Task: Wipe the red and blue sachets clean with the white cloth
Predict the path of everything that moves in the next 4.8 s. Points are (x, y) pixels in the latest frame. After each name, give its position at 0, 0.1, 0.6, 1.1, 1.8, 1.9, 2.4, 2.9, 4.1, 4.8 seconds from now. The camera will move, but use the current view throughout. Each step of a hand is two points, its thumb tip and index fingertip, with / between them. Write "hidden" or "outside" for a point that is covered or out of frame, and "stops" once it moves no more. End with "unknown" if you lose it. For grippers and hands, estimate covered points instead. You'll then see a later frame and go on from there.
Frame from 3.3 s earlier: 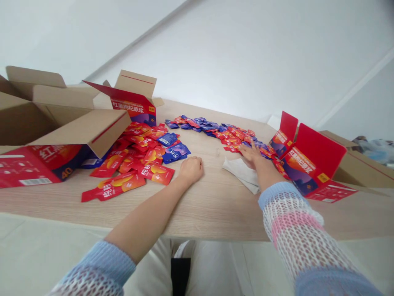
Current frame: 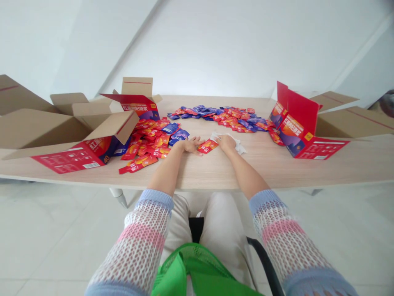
white cloth: (230, 143) (231, 144) (213, 144) (226, 143) (218, 144) (221, 143) (240, 144) (219, 145) (223, 146) (234, 144)
right hand: (215, 139)/(218, 138) (219, 137)/(221, 136) (202, 154)/(201, 148) (213, 141)/(216, 139) (203, 148)/(202, 145) (206, 146)/(206, 143) (224, 139)/(223, 137) (206, 150)/(203, 147) (207, 150)/(207, 146) (218, 140)/(219, 136)

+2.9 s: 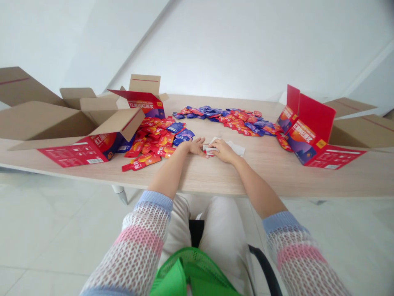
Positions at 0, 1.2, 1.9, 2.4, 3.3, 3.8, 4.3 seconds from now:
white cloth: (224, 147) (228, 148) (240, 147) (226, 150) (223, 140) (235, 148) (226, 137)
right hand: (211, 151)/(208, 148) (212, 152)/(212, 147) (224, 142)/(225, 138) (211, 150)/(209, 147) (217, 138)/(217, 135) (217, 145)/(216, 141) (222, 136)/(220, 132)

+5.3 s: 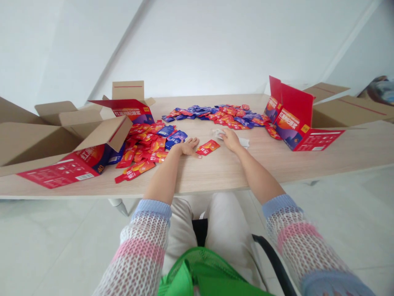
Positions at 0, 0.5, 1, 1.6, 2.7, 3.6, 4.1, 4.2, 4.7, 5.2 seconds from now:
white cloth: (230, 137) (216, 144) (235, 143) (211, 145) (210, 146) (231, 141) (236, 144) (237, 145) (219, 136) (213, 145)
right hand: (220, 135)/(218, 132) (206, 149)/(202, 146) (217, 140)/(219, 139) (204, 150)/(200, 148) (203, 152)/(200, 149) (214, 143)/(219, 137) unknown

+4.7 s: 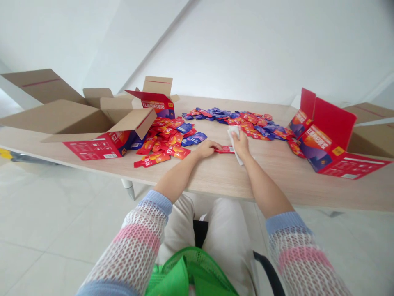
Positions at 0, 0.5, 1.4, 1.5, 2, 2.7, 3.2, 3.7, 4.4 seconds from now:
white cloth: (235, 141) (228, 149) (254, 152) (251, 145) (235, 148) (229, 148) (232, 147) (242, 133) (262, 137)
red sachet: (225, 150) (217, 150) (227, 151) (228, 151) (222, 152) (223, 154) (222, 155) (225, 158) (219, 142)
left hand: (212, 150)/(222, 149) (212, 151)/(215, 149) (217, 156)/(218, 149) (216, 156)/(218, 148) (217, 156)/(218, 149) (216, 156)/(218, 150) (215, 154)/(219, 151) (213, 154)/(219, 150) (216, 146)/(213, 142)
right hand: (233, 132)/(234, 132) (215, 148)/(216, 144) (239, 141)/(242, 140) (243, 137)/(246, 136) (223, 148)/(223, 147) (222, 152)/(218, 150) (222, 150)/(218, 149) (254, 133)/(251, 125) (272, 126)/(275, 125)

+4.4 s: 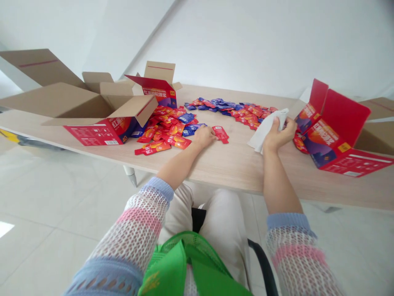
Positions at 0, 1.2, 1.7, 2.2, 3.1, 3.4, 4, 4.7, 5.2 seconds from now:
white cloth: (266, 130) (224, 139) (233, 136) (223, 138) (222, 138) (222, 137) (237, 134) (230, 137) (238, 132)
red sachet: (220, 134) (220, 148) (219, 143) (216, 148) (220, 149) (221, 149) (223, 149) (225, 150) (225, 146)
left hand: (217, 138)/(214, 134) (219, 153)/(225, 138) (216, 152)/(224, 125) (215, 153)/(215, 126) unknown
right hand: (278, 119)/(281, 118) (227, 148)/(222, 145) (233, 142)/(228, 138) (231, 139)/(222, 136) (230, 139)/(221, 138) (226, 139)/(219, 135) (239, 135)/(233, 132) (234, 138)/(227, 135) (245, 134)/(236, 129)

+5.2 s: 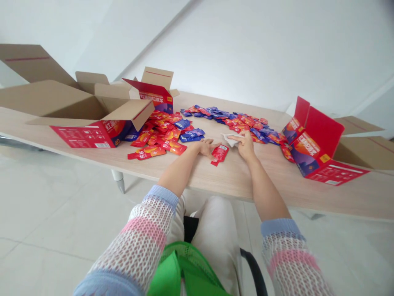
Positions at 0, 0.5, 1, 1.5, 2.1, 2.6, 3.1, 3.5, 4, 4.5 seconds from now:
white cloth: (232, 140) (232, 145) (232, 144) (231, 143) (222, 148) (232, 145) (225, 146) (230, 144) (244, 147) (242, 147)
left hand: (215, 163)/(220, 144) (217, 164)/(220, 144) (216, 163)/(219, 145) (216, 162)/(219, 144) (216, 163)/(218, 145) (216, 163)/(219, 143) (216, 163)/(219, 146) (216, 163)/(219, 145) (213, 161)/(219, 143) (216, 157)/(211, 136)
right hand: (239, 142)/(231, 137) (234, 147)/(229, 144) (237, 144)/(229, 141) (232, 145)/(226, 142) (224, 156)/(219, 152) (230, 148)/(228, 143) (227, 149)/(222, 147) (228, 147)/(224, 144) (237, 142)/(233, 140) (234, 146)/(232, 142)

